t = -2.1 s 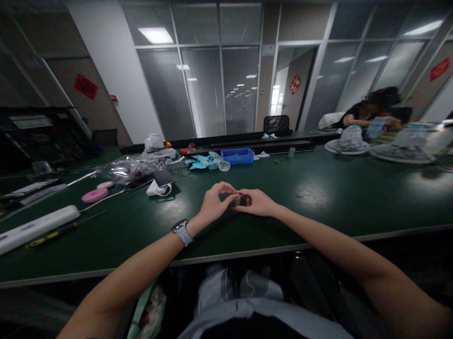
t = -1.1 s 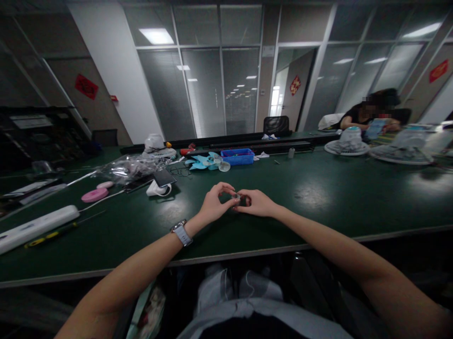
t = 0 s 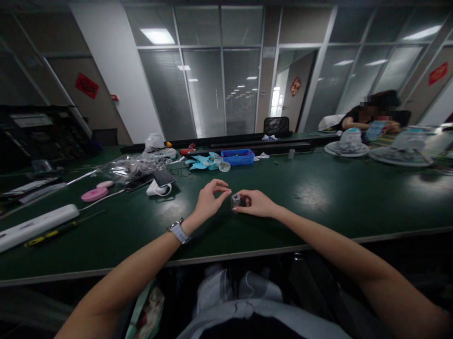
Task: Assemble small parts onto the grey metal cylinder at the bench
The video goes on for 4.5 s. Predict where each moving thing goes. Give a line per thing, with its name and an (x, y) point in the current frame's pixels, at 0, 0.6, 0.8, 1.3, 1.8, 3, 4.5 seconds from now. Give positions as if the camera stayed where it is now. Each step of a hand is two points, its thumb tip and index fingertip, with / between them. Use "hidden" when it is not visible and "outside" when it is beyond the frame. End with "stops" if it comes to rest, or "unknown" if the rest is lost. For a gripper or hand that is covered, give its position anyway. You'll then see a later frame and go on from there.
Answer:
left hand: (230, 193)/(229, 189) (225, 206)/(229, 201) (225, 206)/(230, 200) (234, 197)/(234, 188) (235, 197)/(235, 189) (240, 210)/(238, 193) (236, 208)/(234, 194)
right hand: (235, 210)/(235, 200) (235, 210)/(235, 200) (235, 211)/(235, 200) (235, 211)/(236, 201) (234, 206)/(234, 198) (236, 204)/(236, 193) (244, 203)/(238, 192)

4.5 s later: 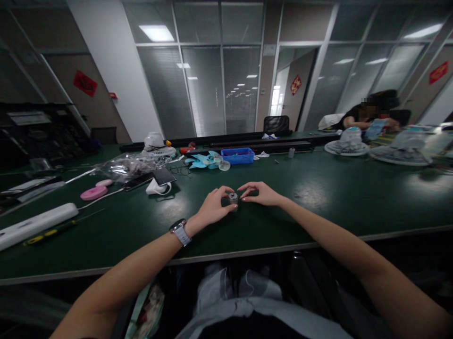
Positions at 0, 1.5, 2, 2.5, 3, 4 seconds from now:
right hand: (244, 202)/(238, 191) (237, 198)/(232, 189) (238, 194)/(235, 187) (238, 195)/(234, 188) (240, 202)/(236, 195) (238, 195)/(235, 192)

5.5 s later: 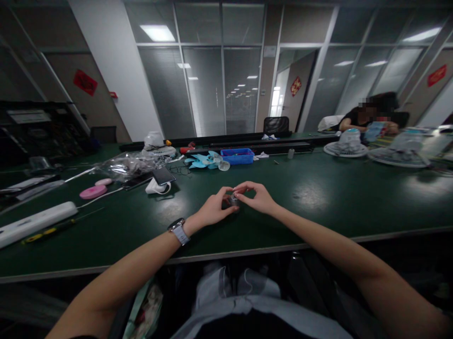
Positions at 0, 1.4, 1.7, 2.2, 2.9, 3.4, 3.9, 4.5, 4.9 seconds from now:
right hand: (237, 196)/(234, 191) (240, 193)/(240, 185) (239, 202)/(236, 195) (241, 206)/(235, 200) (237, 194)/(235, 181) (236, 197)/(232, 183) (236, 201)/(233, 186) (236, 198)/(232, 188) (239, 190)/(240, 181)

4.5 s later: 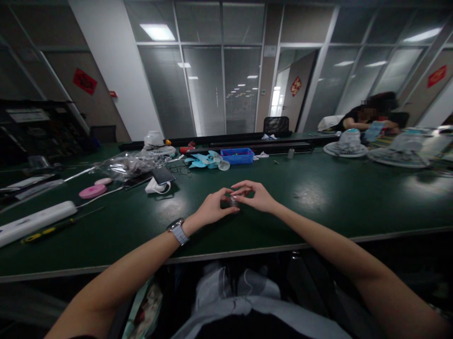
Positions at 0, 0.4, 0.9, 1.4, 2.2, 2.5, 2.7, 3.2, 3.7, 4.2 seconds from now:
right hand: (235, 198)/(232, 188) (239, 189)/(240, 181) (243, 209)/(236, 198) (241, 195)/(237, 186) (237, 198)/(231, 190) (236, 199)/(232, 196) (236, 200)/(236, 198) (236, 199)/(232, 194) (236, 199)/(234, 193) (235, 198)/(236, 196)

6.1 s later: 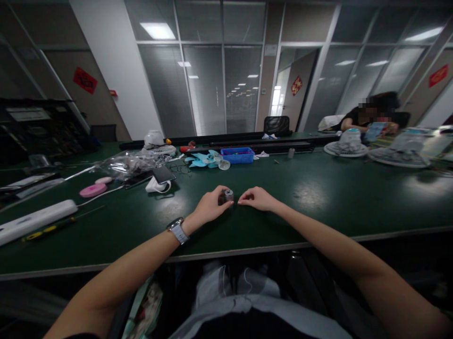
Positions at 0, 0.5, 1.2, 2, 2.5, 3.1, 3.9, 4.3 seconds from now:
grey metal cylinder: (229, 195) (236, 202) (236, 203) (236, 202) (236, 202) (235, 202) (229, 195) (229, 194)
left hand: (232, 203)/(230, 191) (240, 212)/(238, 199) (241, 212)/(239, 200) (241, 212)/(239, 199) (240, 212)/(238, 200) (240, 212)/(238, 199) (232, 203)/(229, 192) (232, 202)/(229, 192)

